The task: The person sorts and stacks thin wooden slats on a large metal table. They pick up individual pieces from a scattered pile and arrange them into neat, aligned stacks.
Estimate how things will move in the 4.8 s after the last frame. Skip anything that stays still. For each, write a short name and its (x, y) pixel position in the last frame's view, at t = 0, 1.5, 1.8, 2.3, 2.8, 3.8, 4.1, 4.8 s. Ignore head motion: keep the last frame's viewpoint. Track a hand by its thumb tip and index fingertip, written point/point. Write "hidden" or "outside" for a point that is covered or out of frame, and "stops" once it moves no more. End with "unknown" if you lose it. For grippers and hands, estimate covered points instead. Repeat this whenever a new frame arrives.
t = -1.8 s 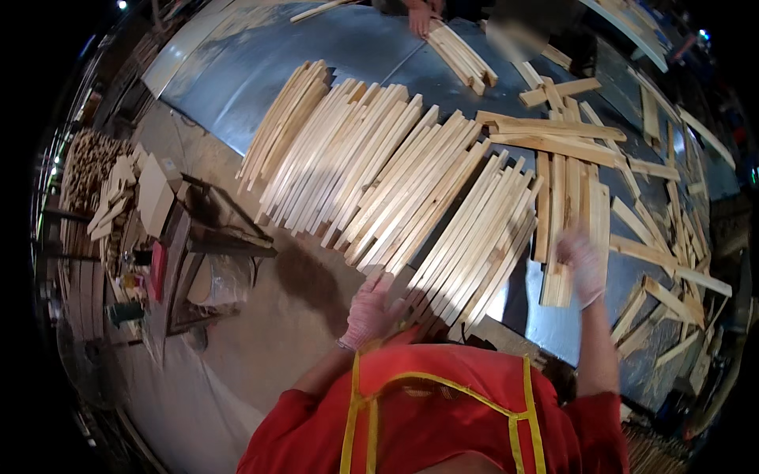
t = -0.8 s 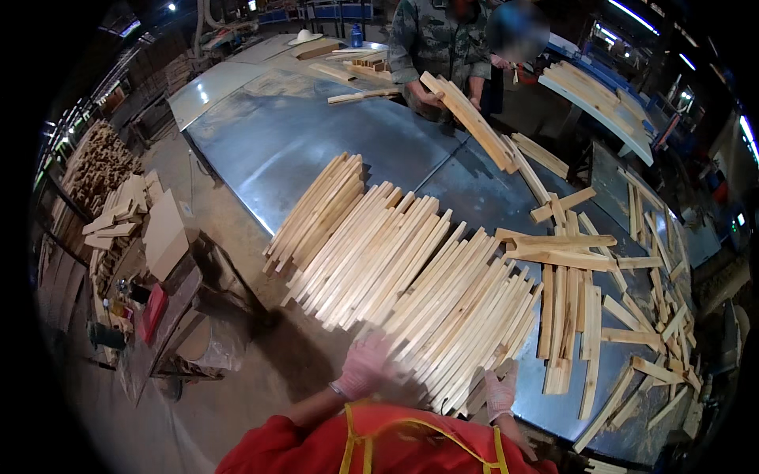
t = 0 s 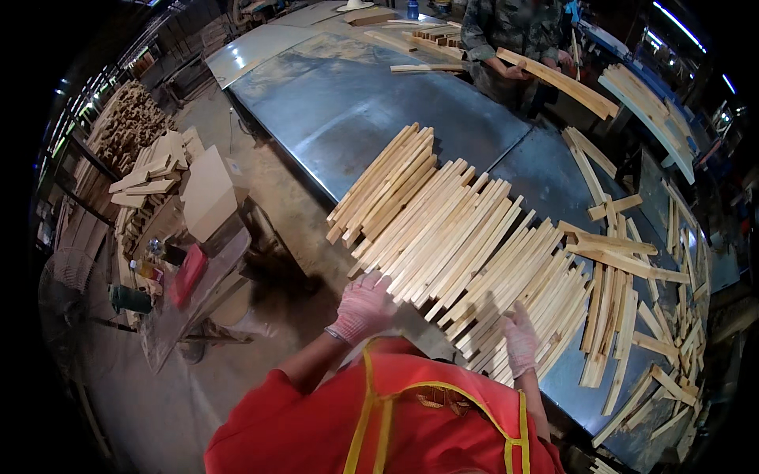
small bundle of wooden slats: (382, 182) (382, 182) (382, 182) (369, 184) (372, 181) (381, 180) (438, 223) (435, 239)
wide row of wooden slats: (468, 261) (496, 303) (496, 303) (496, 303) (496, 303) (496, 303) (496, 303) (486, 292)
pale wooden slat: hidden (411, 218) (387, 181) (384, 192) (511, 174) hidden hidden hidden
left hand: (394, 306)/(386, 278) (366, 279)/(368, 280) (346, 238)/(342, 237) (340, 176)/(333, 173) (349, 174)/(347, 172) (356, 182)/(361, 174) (418, 223)/(424, 213) (396, 226)/(389, 232)
right hand: (505, 319)/(518, 303) (400, 197)/(417, 195) (377, 183)/(397, 189) (367, 195)/(377, 209) (507, 182)/(502, 186) (362, 194)/(389, 199) (421, 243)/(448, 255) (552, 342)/(550, 346)

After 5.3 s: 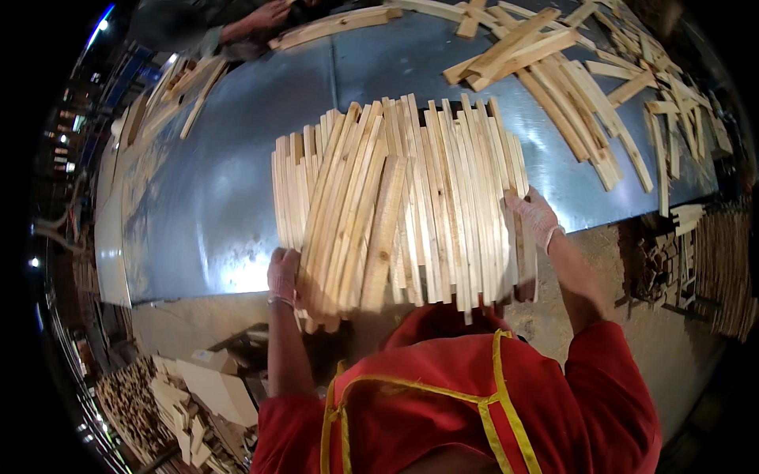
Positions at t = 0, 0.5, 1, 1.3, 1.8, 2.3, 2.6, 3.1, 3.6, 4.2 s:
small bundle of wooden slats: (350, 213) (267, 230) stops
wide row of wooden slats: (413, 207) (343, 218) stops
pale wooden slat: hidden hidden (330, 198) (322, 197) (374, 196) outside outside hidden hidden hidden
tan wooden slat: hidden hidden hidden hidden hidden (515, 42) (515, 42) (495, 63) (493, 146) (434, 178)
short wooden slat: (525, 57) (525, 57) (525, 57) (525, 57) (525, 57) (525, 57) (525, 57) (524, 59) (511, 157) (487, 161)
left hand: (293, 253)/(292, 255) (283, 257)/(272, 248) (372, 280)/(351, 261) (360, 255)/(342, 252) (385, 211)/(378, 198) (460, 264)/(439, 237) (483, 240)/(474, 219) (504, 239)/(482, 209) (502, 213)/(497, 204) (450, 267)/(423, 249)
right hand: (507, 196)/(513, 186) (423, 215)/(436, 191) (345, 134)/(330, 122) (336, 146)/(314, 139) (427, 270)/(418, 270) (547, 50)/(550, 58) (518, 68)/(518, 74) (494, 63)/(499, 67) (514, 176)/(507, 170) (492, 184)/(495, 153)

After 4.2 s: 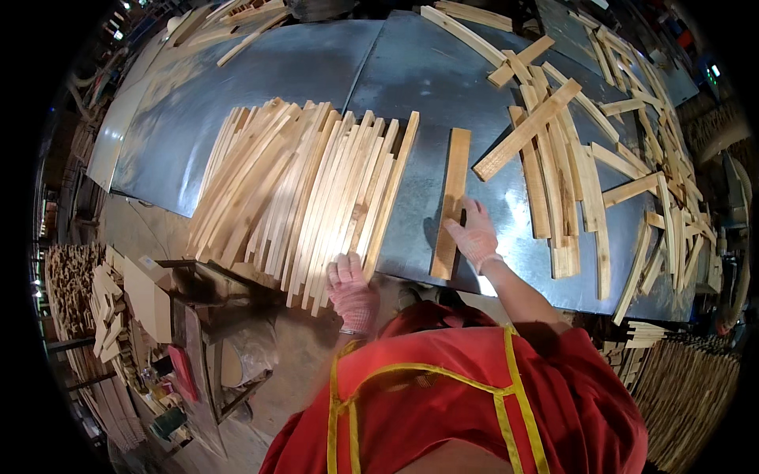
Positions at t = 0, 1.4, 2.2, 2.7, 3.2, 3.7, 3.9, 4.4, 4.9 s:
tan wooden slat: (528, 129) (451, 194) hidden hidden hidden hidden hidden hidden hidden
tan wooden slat: hidden hidden hidden hidden (511, 193) (397, 197) (390, 211) stops
orange-brown wooden slat: (531, 172) (531, 172) (531, 172) (531, 172) (531, 172) (532, 155) (507, 190) (474, 192) (468, 194)
left hand: (378, 280)/(360, 253) (439, 293)/(438, 271) (498, 287)/(496, 263) (512, 286)/(509, 261) (498, 260)/(499, 254) (386, 268)/(371, 241) (428, 268)/(409, 237) (467, 262)/(449, 231) (460, 259)/(456, 257)
right hand: (448, 224)/(466, 199) (436, 261)/(440, 252) (554, 216)/(567, 200) (632, 113)/(639, 106) (516, 250)/(504, 238) (540, 223)/(547, 195) (521, 234)/(519, 213) (550, 244)/(565, 221) (551, 243)/(564, 232)

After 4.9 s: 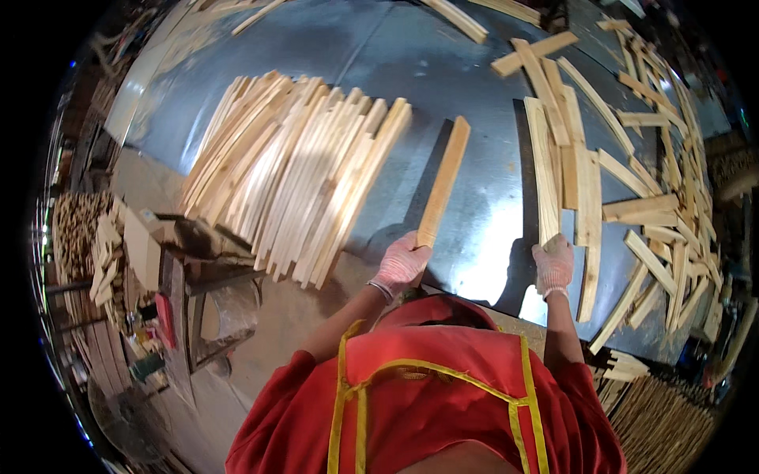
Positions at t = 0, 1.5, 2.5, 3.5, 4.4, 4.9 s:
orange-brown wooden slat: (444, 181) (399, 179) hidden hidden hidden hidden
long pale wooden slat: (544, 175) (430, 197) hidden hidden hidden hidden
left hand: (427, 249)/(425, 246) (392, 258)/(391, 240) (427, 260)/(420, 228) (434, 209)/(428, 180) (586, 63)/(584, 72) (512, 82)/(507, 64)
right hand: (533, 248)/(550, 239) (414, 238)/(432, 217) (584, 109)/(582, 106) (535, 203)/(556, 185) (540, 215)/(563, 200) (540, 220)/(566, 206)

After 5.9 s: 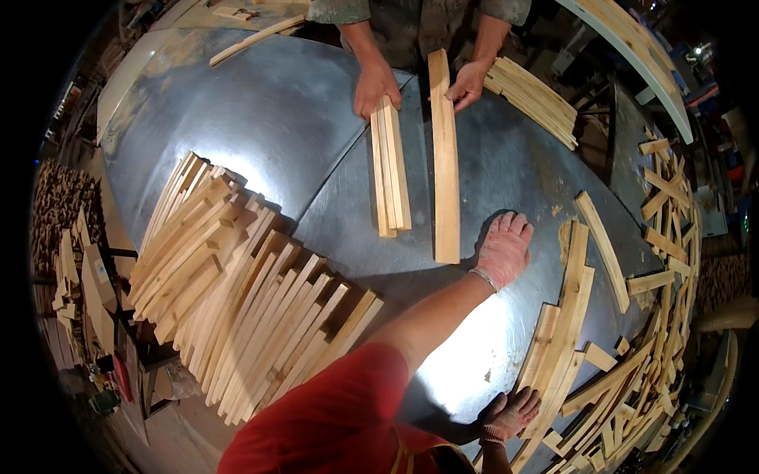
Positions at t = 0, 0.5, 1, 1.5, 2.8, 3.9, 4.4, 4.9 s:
flat tan wooden slat: hidden hidden hidden (318, 370) (330, 370) (353, 285) (428, 182) (425, 163)
left hand: (526, 252)/(527, 227) (521, 241)/(528, 225) (531, 247)/(523, 219) (291, 312)/(258, 282) (323, 400)/(319, 382) (357, 340)/(364, 311) (429, 216)/(434, 199) (395, 400)/(401, 371)
right hand: (502, 398)/(533, 390) (504, 397)/(533, 389) (506, 393)/(535, 387) (515, 383)/(542, 376) (516, 376)/(540, 369) (444, 400)/(460, 387) (440, 407)/(457, 392) (440, 408)/(456, 395)

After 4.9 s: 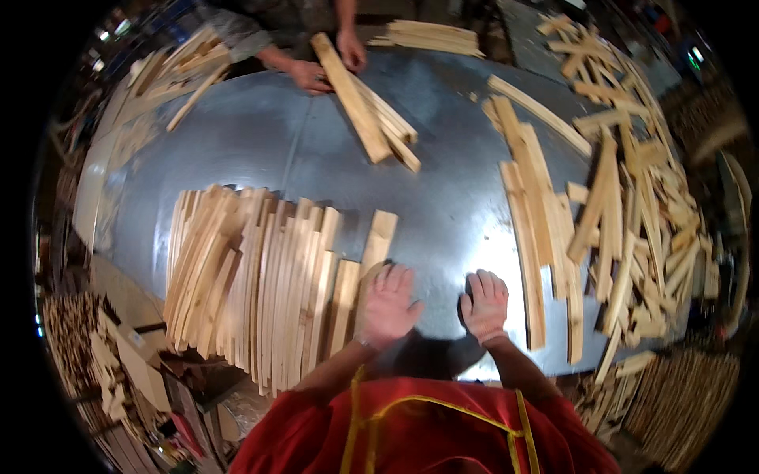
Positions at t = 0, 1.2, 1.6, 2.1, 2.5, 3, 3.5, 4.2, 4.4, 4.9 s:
curved wooden slat: (525, 255) (485, 264) (343, 323) (340, 330) (338, 318) (338, 318) (338, 318) hidden hidden hidden
knotty wooden slats: (548, 207) (548, 207) (548, 207) (548, 207) (536, 195) (462, 258) (418, 282) hidden hidden hidden
thin wooden slat: hidden hidden hidden hidden hidden (537, 189) (543, 213) (348, 335) (278, 295) (267, 350)
left hand: (419, 300)/(409, 265) (330, 351)/(325, 331) (323, 403)/(318, 394) (312, 383)/(321, 389) (304, 406)/(300, 398) (418, 355)/(416, 337) (394, 367)/(390, 353) (332, 383)/(328, 372) (290, 367)/(275, 352) (332, 360)/(312, 333)
right hand: (465, 297)/(472, 277) (472, 283)/(493, 254) (353, 339)/(356, 313) (356, 332)/(363, 301) (514, 238)/(541, 216) (491, 305)/(483, 282) (552, 240)/(569, 229) (338, 345)/(348, 318) (344, 353)/(360, 309) (506, 273)/(530, 256)

